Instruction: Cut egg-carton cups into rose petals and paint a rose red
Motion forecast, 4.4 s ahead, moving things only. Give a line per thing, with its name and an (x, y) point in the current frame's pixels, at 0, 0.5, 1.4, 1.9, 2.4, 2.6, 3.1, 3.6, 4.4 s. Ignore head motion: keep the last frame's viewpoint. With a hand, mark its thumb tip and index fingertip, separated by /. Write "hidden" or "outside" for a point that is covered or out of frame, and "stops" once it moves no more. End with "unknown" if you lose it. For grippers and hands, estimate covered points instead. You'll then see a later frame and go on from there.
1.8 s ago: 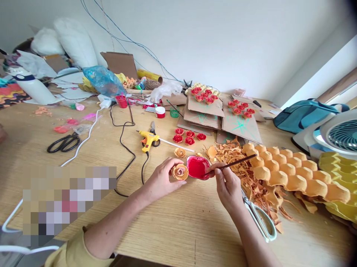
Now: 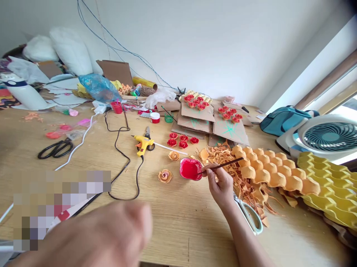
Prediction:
orange egg-carton rose: (165, 176) (165, 176) (166, 176) (172, 170) (174, 171) (174, 173) (177, 175) stops
long dark paintbrush: (220, 166) (219, 167) (219, 168) (224, 166) (232, 182) (228, 189) (211, 204) (211, 204) (215, 203)
right hand: (208, 170)/(205, 173) (207, 172)/(203, 174) (209, 171)/(202, 173) (214, 170)/(207, 172) (217, 181)/(209, 178) (212, 186)/(202, 183) (199, 200)/(189, 193) (198, 199)/(188, 192) (204, 201)/(192, 196)

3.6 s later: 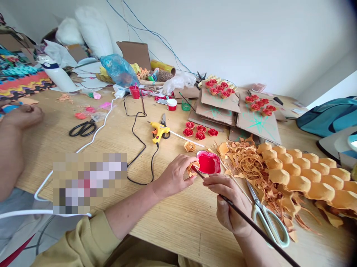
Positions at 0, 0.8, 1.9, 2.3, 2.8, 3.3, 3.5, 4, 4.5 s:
orange egg-carton rose: (193, 168) (192, 168) (190, 163) (189, 162) (191, 164) (193, 167) stops
long dark paintbrush: (237, 210) (242, 210) (247, 175) (236, 167) (271, 187) (240, 209) (245, 209) (254, 208) (256, 198)
left hand: (195, 175)/(200, 162) (194, 174)/(200, 161) (189, 169)/(196, 155) (190, 170)/(194, 154) (193, 172)/(195, 157) (196, 174)/(199, 160) stops
right hand: (219, 200)/(208, 190) (227, 204)/(213, 195) (227, 176)/(220, 172) (224, 172)/(220, 171) (243, 181)/(235, 178) (219, 195)/(209, 190) (223, 196)/(213, 192) (231, 194)/(220, 190) (230, 188)/(227, 185)

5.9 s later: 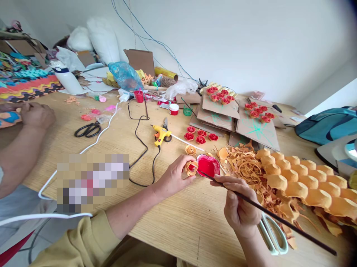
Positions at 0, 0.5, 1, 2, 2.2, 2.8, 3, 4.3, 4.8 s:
long dark paintbrush: (254, 204) (238, 174) (269, 187) (246, 213) (242, 209) (257, 206) (258, 202) (261, 183) (254, 187)
left hand: (194, 176)/(196, 163) (193, 174)/(196, 161) (195, 177)/(197, 161) (197, 179)/(202, 166) (196, 180)/(202, 167) (198, 180)/(200, 164) (200, 180)/(200, 163) (198, 170)/(200, 161) (198, 170)/(203, 164)
right hand: (228, 191)/(224, 187) (225, 176)/(220, 175) (245, 183)/(238, 179) (220, 198)/(212, 192) (218, 194)/(211, 189) (232, 193)/(224, 190) (233, 192)/(225, 189) (243, 180)/(237, 177) (239, 183)/(232, 182)

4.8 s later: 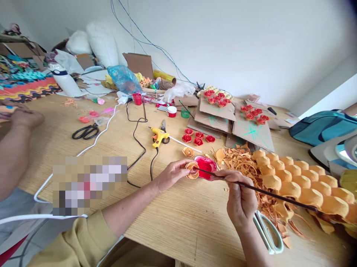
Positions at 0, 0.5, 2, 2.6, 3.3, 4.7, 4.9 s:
long dark paintbrush: (248, 186) (246, 193) (234, 174) (251, 191) (243, 198) (246, 201) (246, 193)
left hand: (195, 171)/(200, 166) (193, 171)/(199, 168) (194, 169)/(194, 160) (196, 174)/(197, 163) (195, 176)/(196, 164) (195, 176)/(192, 161) (195, 174)/(191, 159)
right hand: (234, 183)/(228, 182) (228, 188)/(221, 186) (219, 177)/(217, 176) (232, 185)/(229, 184) (222, 190)/(219, 187) (225, 190)/(220, 186) (225, 183)/(224, 178)

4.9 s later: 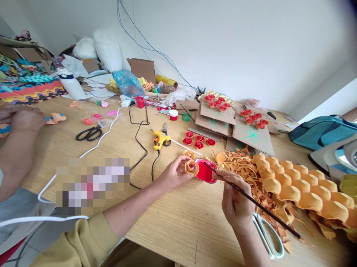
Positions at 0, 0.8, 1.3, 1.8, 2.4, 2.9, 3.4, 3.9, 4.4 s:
long dark paintbrush: (245, 195) (247, 186) (246, 186) (248, 180) (238, 172) (256, 184) (244, 187) (244, 192) (243, 189)
right hand: (226, 186)/(224, 181) (230, 182)/(230, 181) (228, 183)/(226, 179) (229, 176)/(228, 173) (221, 176)/(220, 175) (235, 179)/(234, 177) (225, 183)/(224, 181) (223, 186)/(222, 186) (223, 185)/(221, 184)

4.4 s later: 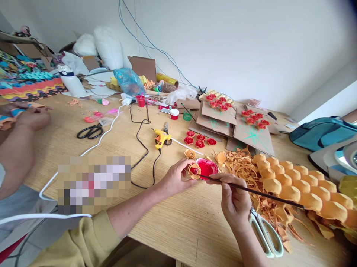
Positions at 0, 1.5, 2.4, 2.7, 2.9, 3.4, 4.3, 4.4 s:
long dark paintbrush: (244, 188) (257, 188) (251, 192) (248, 191) (248, 191) (244, 197) (236, 175) (232, 174)
right hand: (224, 185)/(223, 183) (236, 182)/(233, 180) (229, 184)/(226, 183) (228, 184)/(225, 183) (227, 183)/(225, 182) (223, 186)/(221, 184) (218, 178)/(216, 176) (217, 178)/(216, 176)

